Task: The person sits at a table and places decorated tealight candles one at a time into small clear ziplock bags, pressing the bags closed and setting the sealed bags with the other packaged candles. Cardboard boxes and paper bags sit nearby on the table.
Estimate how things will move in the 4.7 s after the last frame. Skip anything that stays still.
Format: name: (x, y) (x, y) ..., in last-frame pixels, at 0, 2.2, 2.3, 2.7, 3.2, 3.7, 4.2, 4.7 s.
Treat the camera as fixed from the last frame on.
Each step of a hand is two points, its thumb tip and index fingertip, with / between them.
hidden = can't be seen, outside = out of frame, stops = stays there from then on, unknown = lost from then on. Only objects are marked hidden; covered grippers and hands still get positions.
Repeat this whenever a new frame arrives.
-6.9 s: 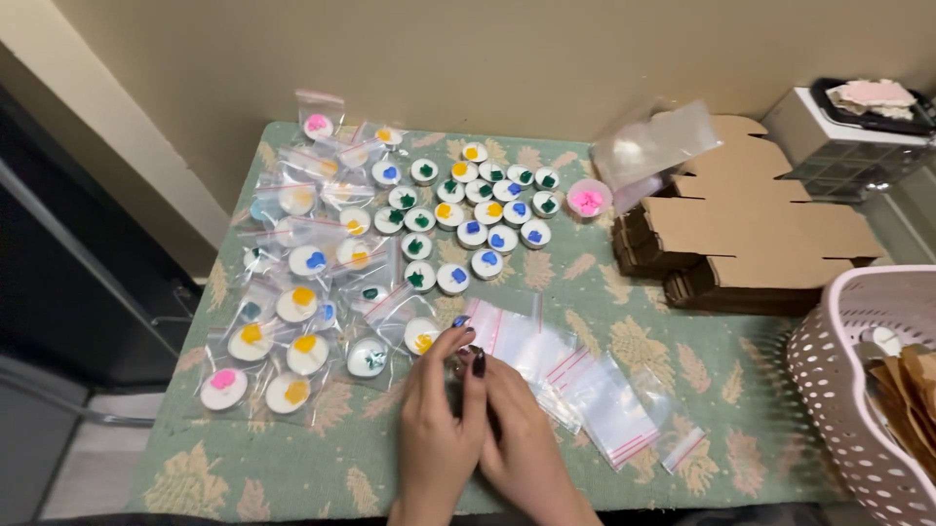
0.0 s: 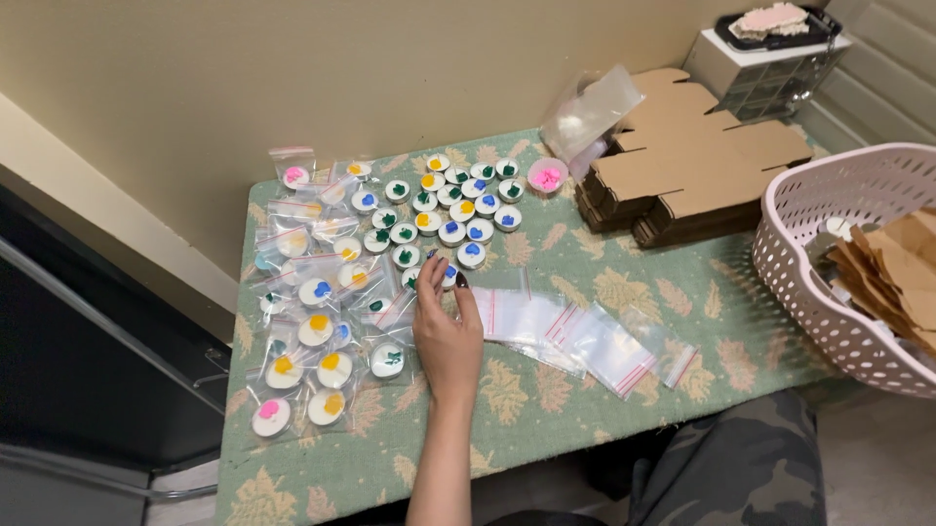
small clear ziplock bag: (509, 307) (509, 307) (509, 307) (520, 295) (489, 288) (500, 306) (506, 316) (503, 316)
left hand: (458, 287)/(433, 257) (463, 284)/(442, 257) (463, 285)/(446, 257) (461, 285)/(442, 253) (486, 292)/(479, 264) (486, 303)/(473, 265) (506, 306)/(498, 278) (492, 300)/(495, 281)

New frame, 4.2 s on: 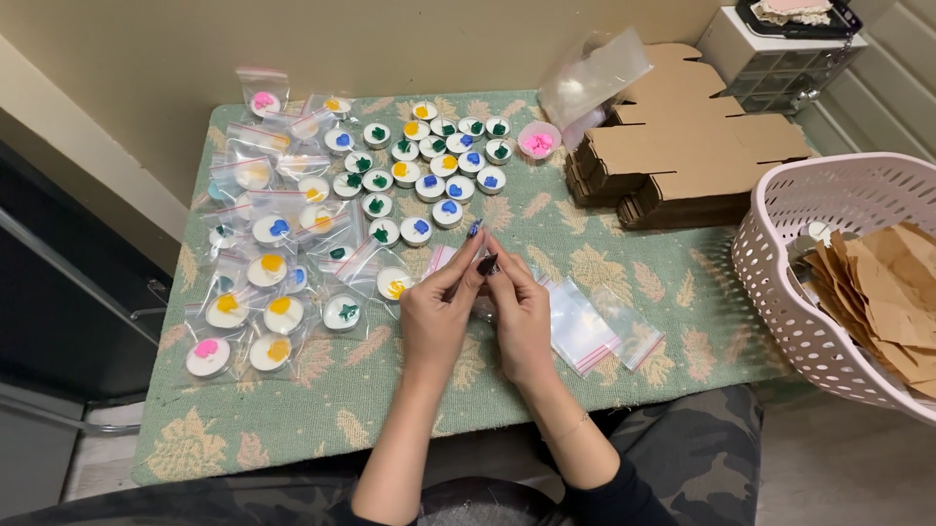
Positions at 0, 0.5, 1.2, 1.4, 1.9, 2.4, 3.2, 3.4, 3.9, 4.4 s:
small clear ziplock bag: (481, 278) (477, 277) (481, 289) (490, 293) (495, 289) (501, 297) (468, 284) (460, 284) (462, 295) (440, 287)
left hand: (482, 267)/(477, 236) (468, 258)/(474, 240) (474, 267)/(475, 244) (481, 272)/(486, 249) (486, 276)/(487, 249) (494, 282)/(494, 255) (456, 272)/(463, 255) (453, 270)/(458, 247) (448, 275)/(455, 264) (432, 260)/(433, 266)
right hand: (492, 274)/(484, 237) (484, 275)/(479, 237) (493, 265)/(478, 253) (507, 264)/(488, 255) (497, 270)/(488, 262) (503, 269)/(486, 266) (479, 267)/(473, 279) (475, 265)/(463, 274) (467, 276)/(455, 282) (449, 286)/(456, 297)

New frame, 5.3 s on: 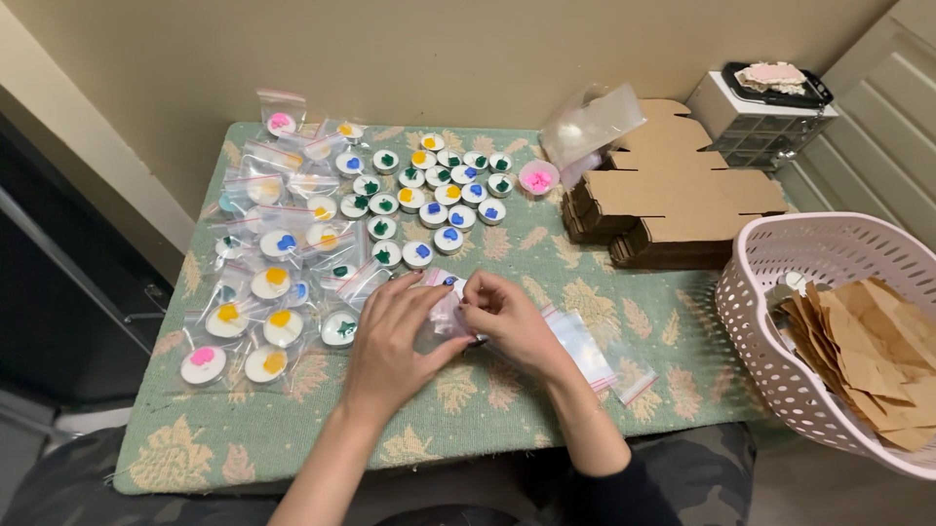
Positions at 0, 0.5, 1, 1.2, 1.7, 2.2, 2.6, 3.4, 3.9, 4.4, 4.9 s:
tealight candle with blue decoration: (449, 240) (449, 240) (449, 240) (449, 240) (453, 244) (450, 237) (449, 242) (452, 217) (473, 203) (474, 236) (447, 234)
small clear ziplock bag: (449, 313) (432, 305) (411, 292) (413, 287) (416, 290) (410, 285) (421, 289) (434, 279) (414, 256) (399, 236) (400, 240)
left hand: (469, 349)/(444, 290) (445, 328)/(427, 280) (441, 304)/(397, 264) (442, 303)/(398, 261) (443, 306)/(398, 262) (438, 305)/(390, 259) (442, 311)/(401, 257) (449, 315)/(422, 254) (432, 290)/(389, 233) (420, 251)/(380, 196) (423, 262)/(390, 207)
right hand: (460, 314)/(467, 312) (447, 315)/(445, 313) (457, 255)/(452, 224) (446, 260)/(442, 221) (448, 266)/(461, 232) (444, 259)/(470, 230) (440, 256)/(458, 235) (448, 233)/(459, 208) (454, 229)/(480, 201) (463, 248)/(473, 223) (465, 232)/(449, 216)

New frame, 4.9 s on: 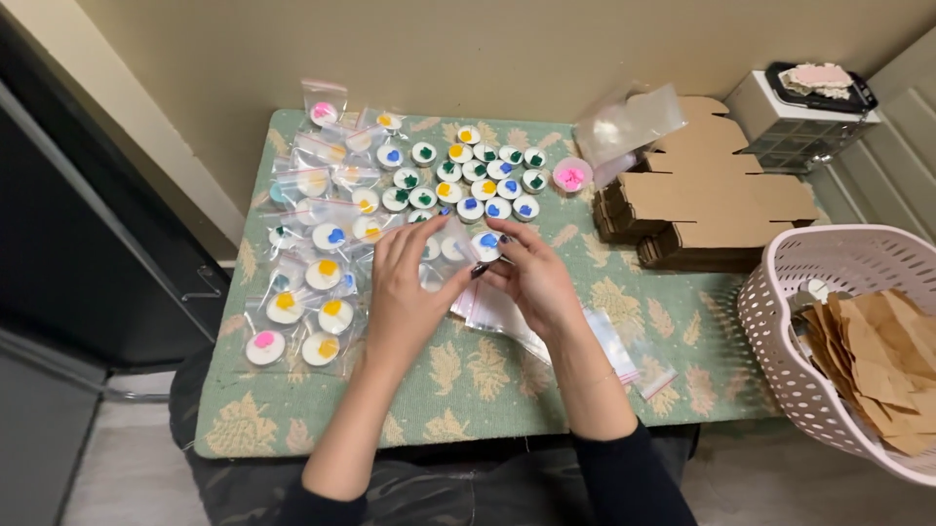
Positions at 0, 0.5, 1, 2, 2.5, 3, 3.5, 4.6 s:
tealight candle with blue decoration: (488, 244) (508, 244) (483, 276) (457, 305) (464, 316) (441, 320) (316, 294) (327, 299)
small clear ziplock bag: (449, 253) (475, 270) (476, 286) (463, 297) (464, 306) (442, 309) (314, 286) (328, 289)
left hand: (469, 274)/(441, 221) (495, 289)/(471, 234) (494, 300)/(475, 252) (450, 277)/(460, 271) (460, 282)/(470, 283) (423, 280)/(448, 284) (287, 276)/(269, 244) (467, 303)/(475, 295)
right hand: (506, 244)/(490, 226) (525, 248)/(512, 225) (504, 272)/(493, 261) (497, 285)/(491, 279) (483, 284)/(480, 283) (463, 289)/(458, 291) (490, 309)/(505, 270) (501, 294)/(491, 289)

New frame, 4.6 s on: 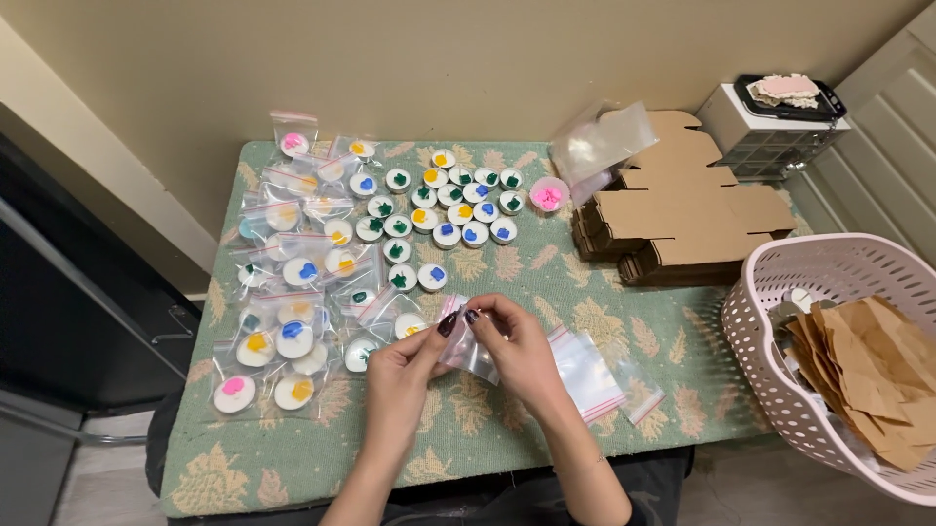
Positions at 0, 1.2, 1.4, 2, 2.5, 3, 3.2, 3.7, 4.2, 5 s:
small clear ziplock bag: (469, 343) (464, 328) (461, 327) (446, 316) (448, 319) (443, 322) (442, 327) (451, 336) (448, 339) (450, 351)
left hand: (441, 332)/(451, 321) (435, 324)/(447, 309) (441, 326)/(446, 305) (421, 317)/(447, 298) (432, 320)/(452, 297) (423, 323)/(449, 308) (420, 324)/(447, 311) (444, 340)/(451, 309) (437, 330)/(448, 313) (442, 339)/(456, 337)
right hand: (476, 320)/(467, 314) (464, 311)/(461, 307) (465, 310)/(467, 303) (449, 320)/(445, 315) (455, 315)/(448, 317) (455, 324)/(443, 323) (454, 330)/(441, 328) (460, 327)/(450, 329) (459, 323)/(449, 326) (460, 331)/(454, 337)

